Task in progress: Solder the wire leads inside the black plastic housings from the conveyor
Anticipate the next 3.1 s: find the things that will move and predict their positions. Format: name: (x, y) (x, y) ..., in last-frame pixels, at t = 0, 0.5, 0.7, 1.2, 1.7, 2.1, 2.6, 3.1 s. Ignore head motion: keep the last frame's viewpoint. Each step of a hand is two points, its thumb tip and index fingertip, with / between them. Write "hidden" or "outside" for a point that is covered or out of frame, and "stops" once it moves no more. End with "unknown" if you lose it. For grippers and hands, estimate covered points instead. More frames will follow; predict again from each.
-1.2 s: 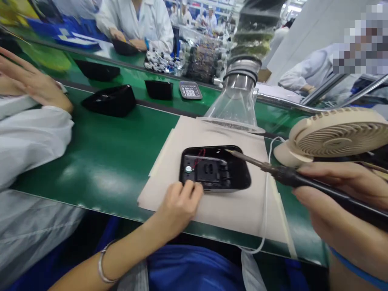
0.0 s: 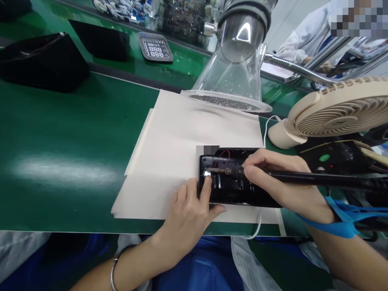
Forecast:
black plastic housing with wire leads: (240, 177) (241, 177) (241, 176) (242, 177) (245, 176) (237, 196) (236, 201) (236, 202)
black soldering iron: (294, 177) (285, 170) (282, 169) (283, 172) (306, 179) (302, 178) (292, 178) (289, 177)
left hand: (221, 205)/(207, 178) (219, 205)/(207, 177) (219, 204)/(208, 177) (219, 204)/(207, 176) (214, 195)/(197, 171) (189, 173)/(195, 172) (188, 172)/(198, 167) (187, 172)/(202, 158)
right hand: (246, 167)/(249, 178) (246, 164)/(255, 176) (247, 163)/(256, 174) (246, 163)/(255, 177) (289, 170)/(286, 175) (257, 166)/(260, 181) (240, 170)/(244, 184) (241, 168)/(244, 182)

